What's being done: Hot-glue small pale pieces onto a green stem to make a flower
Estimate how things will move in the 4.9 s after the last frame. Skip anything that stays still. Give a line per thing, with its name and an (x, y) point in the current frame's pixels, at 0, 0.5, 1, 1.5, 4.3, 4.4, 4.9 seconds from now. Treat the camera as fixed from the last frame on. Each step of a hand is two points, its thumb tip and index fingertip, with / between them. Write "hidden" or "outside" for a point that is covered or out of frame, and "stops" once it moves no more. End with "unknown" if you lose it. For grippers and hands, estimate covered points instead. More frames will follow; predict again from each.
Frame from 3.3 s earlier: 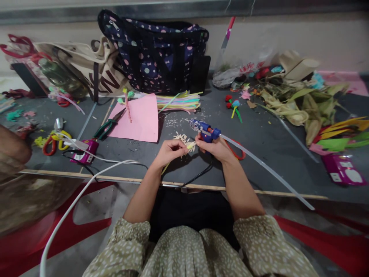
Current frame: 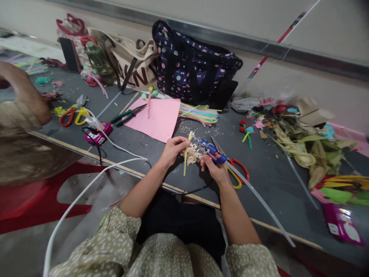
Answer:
blue hot glue gun: (213, 152) (213, 153) (213, 153) (212, 153) (204, 143) (209, 143) (225, 142)
right hand: (202, 156)/(203, 159) (201, 156)/(203, 162) (200, 156)/(203, 162) (200, 157)/(202, 162) (200, 150)/(202, 148) (202, 149)/(205, 147) (209, 147)/(213, 145)

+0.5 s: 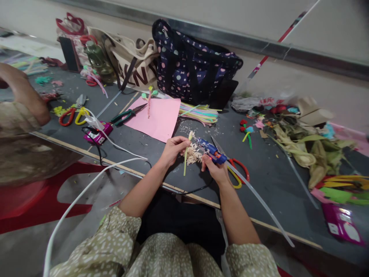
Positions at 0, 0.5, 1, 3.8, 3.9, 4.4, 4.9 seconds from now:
blue hot glue gun: (213, 152) (213, 152) (213, 153) (204, 143) (209, 143) (225, 142) (225, 142)
green stem with pale flower head: (186, 154) (186, 153) (186, 154) (184, 155) (184, 155) (184, 159) (183, 164)
left hand: (191, 142)/(189, 144) (191, 142)/(189, 144) (190, 142)/(189, 143) (189, 140)/(186, 142) (189, 140)/(187, 142) (195, 146)/(191, 148) (198, 152)/(194, 154)
right hand: (201, 156)/(204, 162) (200, 156)/(203, 162) (200, 156)/(202, 162) (200, 150)/(202, 148) (202, 148)/(205, 147) (209, 147)/(213, 145) (210, 146)/(212, 146)

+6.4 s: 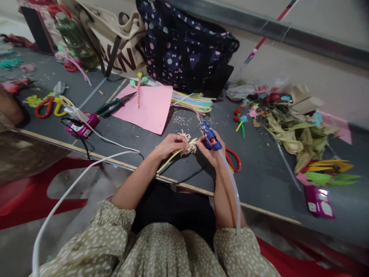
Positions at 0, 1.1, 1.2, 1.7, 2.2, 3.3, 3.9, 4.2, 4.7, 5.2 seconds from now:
blue hot glue gun: (209, 135) (212, 135) (212, 135) (212, 136) (212, 134) (218, 133) (212, 134) (212, 133) (218, 132) (214, 132)
right hand: (199, 142)/(203, 141) (199, 142)/(203, 139) (199, 141)/(203, 139) (199, 142)/(202, 142) (199, 142)/(203, 140) (203, 138)/(207, 136) (200, 139)/(203, 138) (200, 139)/(204, 137) (205, 134)/(206, 134) (204, 134)/(202, 136)

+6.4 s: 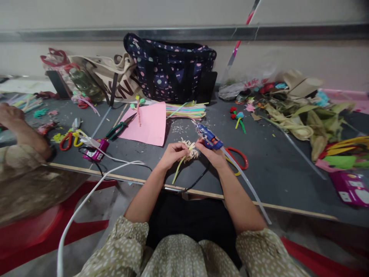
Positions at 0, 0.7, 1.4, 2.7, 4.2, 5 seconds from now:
blue hot glue gun: (209, 138) (208, 138) (204, 144) (201, 145) stops
left hand: (191, 151)/(188, 153) (192, 153)/(190, 156) (181, 140)/(181, 143) stops
right hand: (196, 144)/(199, 142) (196, 144)/(199, 142) (194, 148)/(196, 149) (191, 150)/(193, 151) (191, 150)/(195, 153) (191, 151)/(197, 155)

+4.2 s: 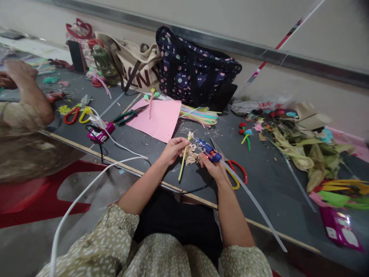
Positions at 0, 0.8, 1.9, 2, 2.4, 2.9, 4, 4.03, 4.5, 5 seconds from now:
blue hot glue gun: (209, 152) (208, 152) (208, 152) (208, 152) (208, 152) (222, 145) (201, 146) (202, 146) (212, 145) (215, 145)
right hand: (198, 153)/(200, 157) (198, 155)/(201, 159) (197, 155)/(200, 158) (197, 155)/(201, 159) (197, 155)/(201, 159) (209, 147)/(211, 150) (196, 153)/(199, 152) unknown

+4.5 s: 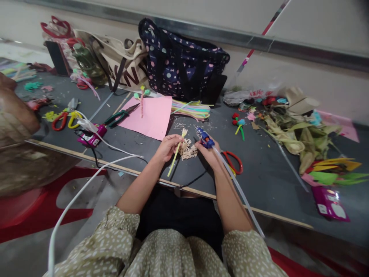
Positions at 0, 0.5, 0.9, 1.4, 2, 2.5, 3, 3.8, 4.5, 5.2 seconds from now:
left hand: (184, 138)/(182, 141) (187, 143)/(184, 145) (187, 148)/(184, 149) (188, 149)/(185, 151) (188, 149)/(185, 151) (188, 149)/(185, 151) (188, 148)/(184, 150) (189, 148)/(186, 151) (189, 147)/(185, 150) (187, 150)/(185, 151)

